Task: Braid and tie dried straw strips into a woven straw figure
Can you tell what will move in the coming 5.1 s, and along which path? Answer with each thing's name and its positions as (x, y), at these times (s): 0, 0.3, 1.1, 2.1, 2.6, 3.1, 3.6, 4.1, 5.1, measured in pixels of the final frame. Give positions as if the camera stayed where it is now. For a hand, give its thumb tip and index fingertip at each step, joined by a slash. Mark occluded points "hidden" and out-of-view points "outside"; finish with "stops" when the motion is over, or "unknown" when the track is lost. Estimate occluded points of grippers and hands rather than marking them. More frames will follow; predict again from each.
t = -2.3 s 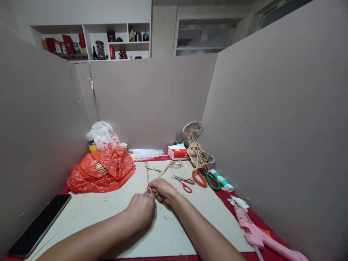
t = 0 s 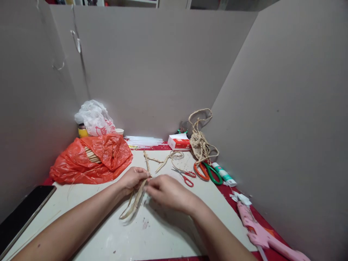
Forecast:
long dried straw strip: (162, 165) (162, 165) (162, 165) (188, 176) (168, 190) (169, 190) (176, 200) (164, 196) (174, 212)
right hand: (150, 187)/(155, 195) (155, 169)/(156, 179) (170, 166)/(167, 161) (182, 151)/(184, 157) (194, 200)/(181, 189) (160, 179)/(159, 180) (159, 183)/(160, 184) (160, 185)/(154, 178) (152, 179)/(154, 185)

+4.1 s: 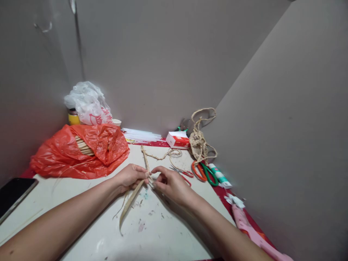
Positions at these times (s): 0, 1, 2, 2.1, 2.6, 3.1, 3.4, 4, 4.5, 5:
long dried straw strip: (162, 196) (172, 214) (176, 217) (177, 216) (167, 222) (166, 226) (168, 224) (176, 222) (185, 218) (186, 221)
left hand: (152, 175)/(151, 177) (152, 175)/(151, 175) (150, 175)/(147, 172) (150, 176)/(147, 173) (147, 176)/(149, 180) (153, 186)/(153, 180) (148, 172)/(148, 169) (151, 175)/(150, 178) stops
right hand: (158, 183)/(152, 176) (150, 177)/(151, 183) (148, 173)/(149, 182) (148, 172)/(150, 183) (148, 177)/(148, 182) (146, 176)/(151, 183) (148, 175)/(147, 180) (148, 178)/(150, 185) (149, 180)/(152, 184) (151, 178)/(154, 187)

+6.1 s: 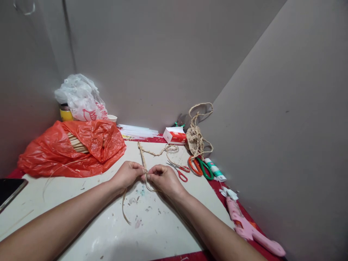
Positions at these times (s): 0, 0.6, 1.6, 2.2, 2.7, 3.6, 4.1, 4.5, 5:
long dried straw strip: hidden (176, 205) (175, 213) (142, 220) (122, 218) (127, 202) hidden hidden hidden
left hand: (147, 172)/(147, 176) (148, 172)/(148, 178) (149, 171)/(147, 174) (149, 170)/(145, 170) (149, 169)/(146, 168) (145, 170)/(140, 170) (143, 170)/(143, 169) (146, 172)/(146, 169) (140, 169)/(142, 168)
right hand: (148, 175)/(149, 177) (147, 176)/(150, 174) (146, 175)/(150, 177) (149, 169)/(146, 170) (144, 167)/(146, 175) (141, 171)/(147, 181) (144, 171)/(143, 177) (142, 172)/(146, 180) (144, 173)/(146, 175)

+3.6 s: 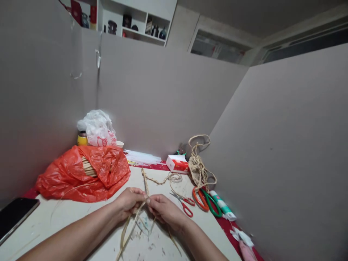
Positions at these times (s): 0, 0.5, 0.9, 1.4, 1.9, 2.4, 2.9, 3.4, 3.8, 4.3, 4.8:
left hand: (150, 198)/(145, 198) (147, 198)/(148, 197) (151, 201)/(151, 197) (145, 197)/(147, 195) (147, 201)/(146, 208) (149, 203)/(144, 207) (148, 203)/(144, 208) (153, 203)/(147, 205) (153, 203)/(148, 207) (146, 206)/(150, 214) (156, 215)/(153, 214)
right hand: (146, 199)/(152, 211) (149, 199)/(147, 207) (147, 200)/(150, 209) (149, 201)/(150, 204) (150, 204)/(155, 209) (151, 206)/(152, 213) (151, 216)/(151, 224) (153, 207)/(157, 220) (148, 198)/(151, 210) (150, 204)/(150, 212) (147, 207)/(150, 210)

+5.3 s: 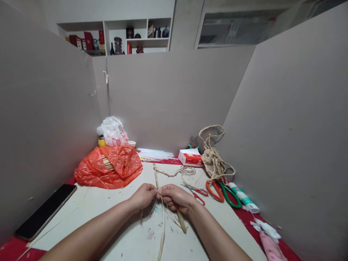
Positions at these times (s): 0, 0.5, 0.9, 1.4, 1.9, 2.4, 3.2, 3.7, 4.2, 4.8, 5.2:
left hand: (158, 192)/(159, 197) (158, 193)/(157, 198) (158, 194)/(156, 197) (160, 193)/(156, 196) (161, 193)/(158, 197) (157, 198)/(161, 202) (164, 196)/(161, 202) (148, 198)/(144, 198) (157, 183)/(153, 191) (151, 175)/(146, 176) (162, 182)/(161, 190)
right hand: (159, 193)/(159, 197) (162, 196)/(163, 202) (163, 200)/(165, 206) (158, 195)/(164, 204) (156, 189)/(163, 200) (160, 194)/(161, 201) (157, 194)/(164, 198) (162, 195)/(163, 201) (161, 195)/(164, 201) (162, 193)/(166, 201) (163, 192)/(166, 198)

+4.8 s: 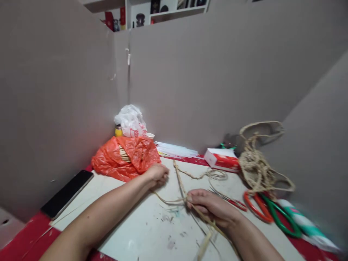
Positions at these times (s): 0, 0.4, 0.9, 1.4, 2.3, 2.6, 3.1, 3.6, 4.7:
left hand: (172, 173)/(167, 173) (186, 184)/(185, 193) (189, 196)/(188, 200) (186, 196)/(184, 198) (186, 198)/(183, 196) (186, 200)/(182, 191) (178, 199)/(176, 204) outside (185, 198)/(185, 206)
right hand: (187, 198)/(191, 207) (189, 197)/(191, 204) (187, 201)/(189, 208) (188, 209)/(194, 221) (183, 191)/(185, 203) (182, 196)/(185, 207) (182, 200)/(182, 208) (182, 199)/(182, 205) (183, 202)/(183, 209)

